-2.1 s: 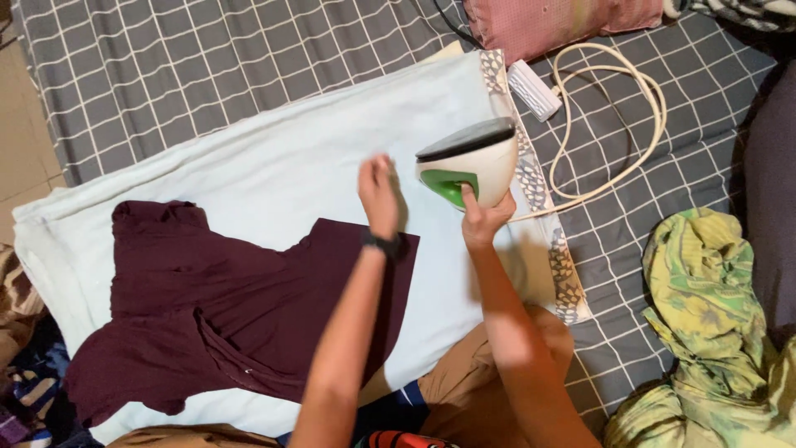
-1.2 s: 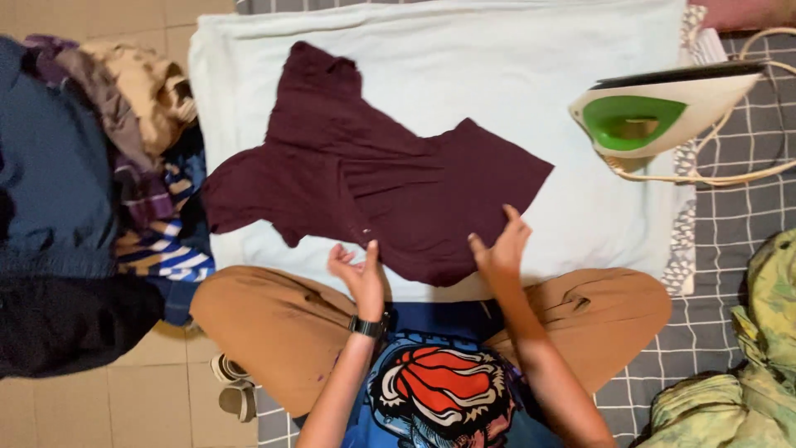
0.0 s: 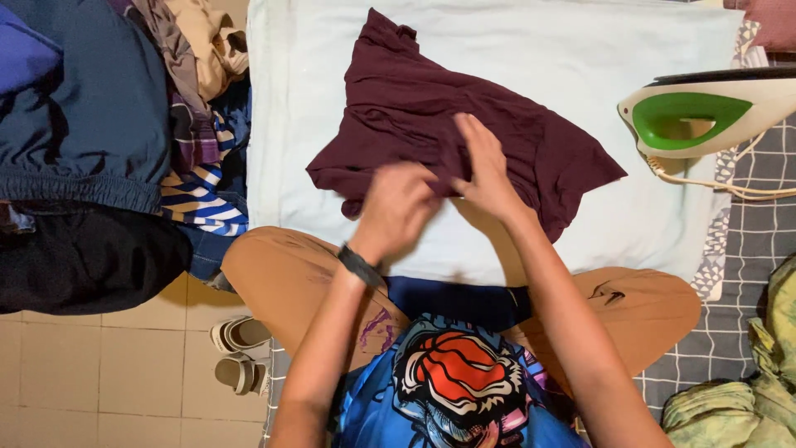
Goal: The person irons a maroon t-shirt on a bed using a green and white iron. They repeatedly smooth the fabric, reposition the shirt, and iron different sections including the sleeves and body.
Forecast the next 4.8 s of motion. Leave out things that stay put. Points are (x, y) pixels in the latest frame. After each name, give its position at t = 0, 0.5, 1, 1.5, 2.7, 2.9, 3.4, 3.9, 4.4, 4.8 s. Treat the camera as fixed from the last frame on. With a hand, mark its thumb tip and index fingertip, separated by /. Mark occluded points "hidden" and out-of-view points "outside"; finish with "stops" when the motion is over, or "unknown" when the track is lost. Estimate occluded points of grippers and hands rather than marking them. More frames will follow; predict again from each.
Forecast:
maroon t-shirt: (448, 131) (487, 167) (503, 165) (483, 196) (426, 193) (449, 180) (448, 171) (439, 171) (432, 164) (431, 171)
left hand: (423, 202)/(421, 193) (436, 186)/(429, 184) (542, 164)/(556, 145) (380, 224)/(384, 174) (475, 142)/(477, 120) (490, 110)/(492, 86) (495, 85)/(488, 85) (491, 73)/(505, 51) (504, 229)/(507, 226) (514, 244)/(513, 240)
right hand: (453, 181)/(458, 136) (549, 264)/(543, 227) (588, 287)/(560, 262) (668, 193)/(687, 172) (553, 166)/(565, 164) (576, 176)/(599, 178) (581, 154)/(593, 122) (552, 129)/(571, 103) (568, 108)/(582, 104) (579, 129)/(589, 124)

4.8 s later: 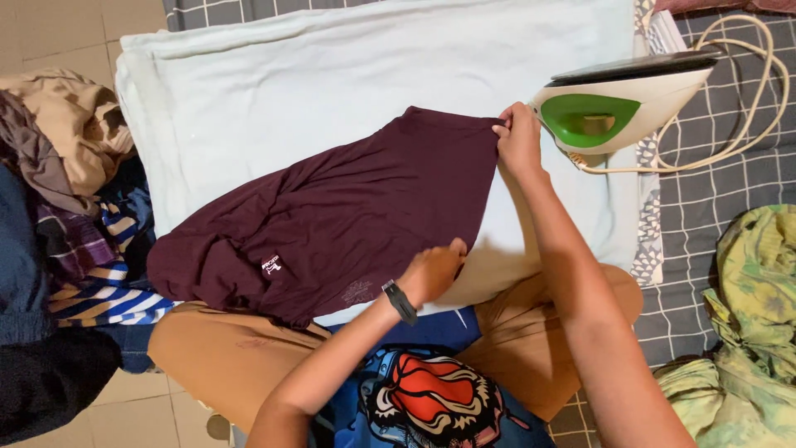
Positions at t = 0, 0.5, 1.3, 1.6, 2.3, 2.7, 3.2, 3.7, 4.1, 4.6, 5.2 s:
green and white iron: (616, 107) (616, 107) (549, 138) (474, 207) (472, 207) (448, 166) (450, 158) (463, 163) (473, 180) (486, 150) (490, 137)
left hand: (460, 256)/(459, 252) (442, 149)/(439, 115) (449, 216)/(411, 169) (452, 228)/(409, 173) (401, 131)/(410, 103) (390, 132)/(376, 122) (380, 146)/(370, 138) (371, 140)/(368, 141) (368, 135)/(365, 136) (416, 115)/(408, 112) (410, 111)/(399, 117)
right hand: (498, 127)/(505, 121) (459, 198)/(476, 169) (559, 161)/(599, 110) (472, 199)/(469, 166) (474, 206)/(461, 176) (444, 171)/(430, 143) (444, 160)/(431, 132) (456, 173)/(437, 150) (468, 180)/(453, 152) (490, 137)/(493, 105) (493, 120)/(499, 86)

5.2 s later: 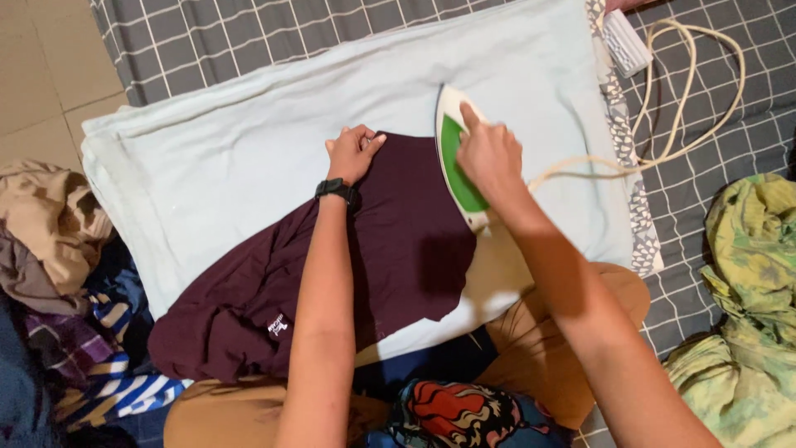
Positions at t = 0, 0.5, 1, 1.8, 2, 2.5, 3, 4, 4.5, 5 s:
green and white iron: (466, 156) (484, 185) (497, 216) (497, 220) (474, 203) (467, 195) (472, 206) (484, 196) (463, 200) (483, 225)
left hand: (382, 139)/(373, 147) (383, 137)/(374, 145) (379, 136)/(372, 144) (359, 147)/(353, 149) (369, 144)/(365, 143) (504, 270)/(494, 243) (496, 264)/(487, 231) (461, 238)/(458, 205) (453, 269)/(450, 240) (396, 150)/(374, 130)
right hand: (465, 134)/(464, 102) (481, 175)/(478, 142) (495, 213)/(473, 190) (488, 217)/(462, 196) (469, 198)/(449, 173) (452, 210)/(429, 178) (462, 222)/(438, 190) (482, 183)/(476, 148) (454, 184)/(450, 155) (475, 216)/(474, 185)

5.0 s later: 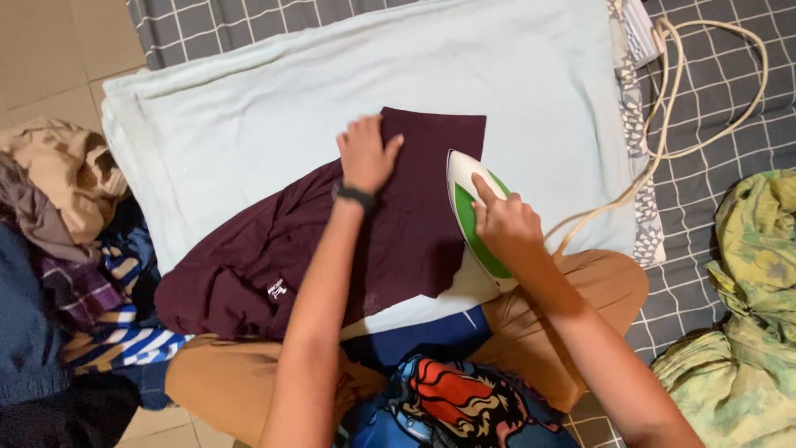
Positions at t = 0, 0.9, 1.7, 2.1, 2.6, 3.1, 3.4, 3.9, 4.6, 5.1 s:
green and white iron: (484, 215) (440, 174) (425, 165) (404, 149) (518, 158) (598, 116) (595, 114) (585, 129) stops
maroon t-shirt: (330, 233) (330, 233) (330, 233) (330, 233) (330, 233) (330, 233) (329, 223) (328, 242) (326, 215) (326, 183)
left hand: (401, 136)/(380, 115) (379, 158)/(358, 137) (362, 156)/(349, 154) (359, 157)/(347, 155) (368, 138)/(345, 139) (372, 145)/(342, 137) (370, 142)/(342, 134) (383, 153)/(381, 144) (371, 207)/(362, 186) (328, 201)/(321, 187)
right hand: (477, 206)/(477, 176) (450, 176)/(438, 149) (443, 181)/(432, 156) (419, 156)/(404, 128) (506, 143)/(523, 102) (583, 140)/(596, 121) (579, 146)/(601, 119) (419, 161)/(407, 105) (493, 83)/(498, 74) (473, 235)/(457, 223)

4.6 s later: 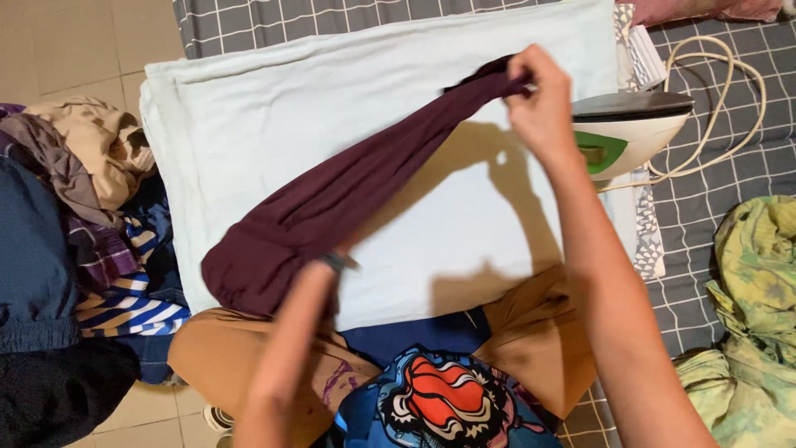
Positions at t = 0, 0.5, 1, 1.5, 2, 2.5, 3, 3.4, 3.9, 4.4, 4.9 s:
green and white iron: (612, 137) (612, 137) (612, 137) (612, 137) (612, 137) (612, 137) (612, 137) (612, 137) (594, 86) (459, 170) (435, 144)
maroon t-shirt: (336, 199) (337, 173) (332, 171) (341, 177) (339, 181) (341, 176) stops
left hand: (377, 205)/(369, 184) (335, 195)/(329, 182) (450, 232)/(448, 208) (433, 198)/(445, 185) (407, 120)/(405, 118) (451, 188)/(444, 177) (460, 250)/(459, 247) (449, 210)/(453, 204) (458, 192)/(450, 126) (437, 221)/(416, 166) (436, 228)/(414, 166)
right hand: (508, 90)/(515, 81) (476, 241)/(461, 227) (473, 157)/(484, 150) (494, 194)/(510, 187) (491, 201)/(487, 190) (500, 190)/(504, 169) (501, 188)/(507, 166) (516, 192)/(523, 172) (574, 121)/(612, 104) (457, 180)/(455, 146) (449, 148)/(448, 116)

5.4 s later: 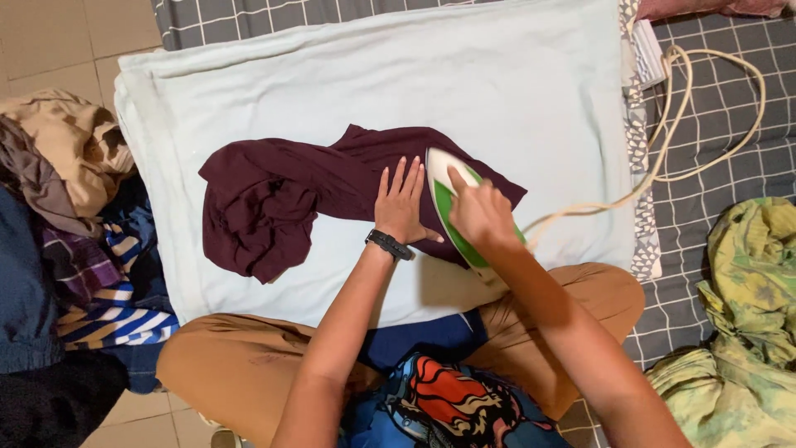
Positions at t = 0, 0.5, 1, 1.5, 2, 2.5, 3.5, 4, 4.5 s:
green and white iron: (461, 209) (471, 218) (484, 223) (496, 222) (502, 207) (503, 192) (509, 208) (449, 178) (448, 187)
left hand: (438, 245)/(418, 164) (433, 240)/(418, 157) (434, 224)/(427, 138) (438, 225)/(441, 139) (459, 237)/(453, 154) (459, 246)/(451, 159) (455, 263)/(440, 213) (441, 252)/(418, 211) (438, 254)/(417, 214)
right hand: (459, 198)/(453, 167) (476, 204)/(468, 180) (485, 220)/(490, 185) (496, 220)/(505, 178) (508, 192)/(512, 154) (507, 178)/(514, 138) (510, 196)/(508, 156) (454, 161)/(448, 125) (454, 178)/(446, 137)

